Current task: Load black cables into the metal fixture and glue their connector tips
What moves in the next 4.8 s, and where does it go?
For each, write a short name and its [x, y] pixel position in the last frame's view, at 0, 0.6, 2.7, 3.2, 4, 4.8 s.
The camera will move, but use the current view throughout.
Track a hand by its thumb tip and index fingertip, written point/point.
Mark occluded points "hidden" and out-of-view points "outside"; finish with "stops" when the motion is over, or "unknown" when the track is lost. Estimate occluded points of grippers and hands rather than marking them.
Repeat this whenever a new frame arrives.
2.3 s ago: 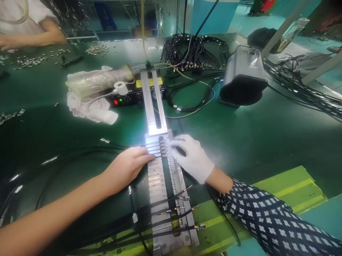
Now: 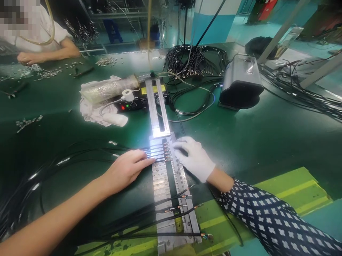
black cable with metal connector: hidden hidden [117, 218] [126, 188] [138, 158] [136, 158]
left hand: [143, 164]/[155, 161] [145, 169]/[155, 163] [112, 233]/[110, 222] [127, 188]/[132, 185] [149, 157]/[156, 159] [148, 171]/[155, 161]

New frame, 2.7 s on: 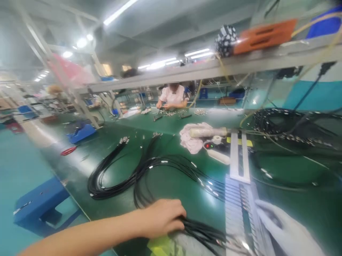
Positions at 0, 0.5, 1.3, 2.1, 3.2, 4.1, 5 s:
black cable with metal connector: [184, 223] [198, 204] [214, 186] [213, 185] [211, 181] stops
black cable with metal connector: hidden hidden [210, 221] [210, 221] [216, 189] [218, 190] [212, 193]
left hand: [183, 230]/[183, 220] [204, 204]/[206, 206] [230, 193]/[233, 199] [226, 204]/[233, 200] [222, 196]/[227, 198] [213, 194]/[234, 198] [218, 229]/[215, 221]
right hand: [258, 208]/[254, 203] [262, 206]/[253, 199] [267, 206]/[258, 203] stops

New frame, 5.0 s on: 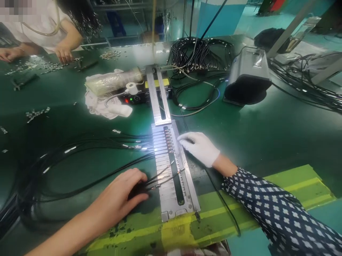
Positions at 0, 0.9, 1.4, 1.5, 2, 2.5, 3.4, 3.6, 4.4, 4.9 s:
black cable with metal connector: [143, 184] [143, 161] [147, 158] [147, 158] [145, 159] [142, 160] hidden hidden hidden hidden
black cable with metal connector: hidden [148, 201] [148, 201] [148, 201] [148, 201] [150, 202] [147, 163] [146, 164] [144, 165] [141, 165]
left hand: [146, 190]/[146, 182] [158, 157]/[162, 158] [154, 157]/[160, 156] [155, 157]/[161, 156] [152, 162]/[161, 157] [157, 200]/[155, 208] [149, 163]/[153, 163] [147, 166]/[153, 163] [149, 170]/[159, 161] [149, 202]/[148, 213]
right hand: [182, 141]/[177, 141] [183, 150]/[178, 154] [185, 145]/[180, 146] [184, 145]/[180, 147] [183, 145]/[179, 149] [185, 146]/[179, 146] [183, 145]/[179, 148] [184, 145]/[180, 147] [183, 153]/[176, 161] [189, 157]/[179, 162]

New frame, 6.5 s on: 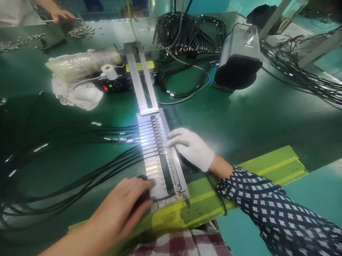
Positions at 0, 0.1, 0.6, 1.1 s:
black cable with metal connector: [141, 202] [141, 203] [132, 168] [134, 167]
left hand: [147, 198]/[153, 187] [147, 210]/[154, 200] [117, 173]/[141, 162] [123, 172]/[147, 161]

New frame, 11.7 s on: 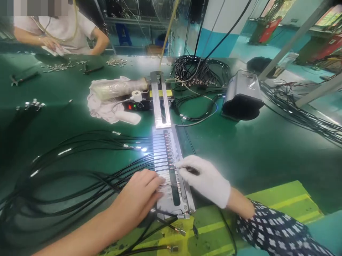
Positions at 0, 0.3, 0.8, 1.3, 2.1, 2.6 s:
black cable with metal connector: [147, 185] [148, 182] [145, 178] [148, 172] [146, 176] [144, 177]
left hand: [159, 190]/[163, 186] [158, 182]/[158, 186] [147, 181]/[154, 179] [144, 175]/[160, 172] [144, 182]/[160, 175] [170, 213]/[176, 212]
right hand: [181, 173]/[175, 173] [173, 182]/[177, 187] [181, 163]/[179, 168] [183, 160]/[181, 164] [184, 168]/[176, 174] [190, 169]/[180, 173]

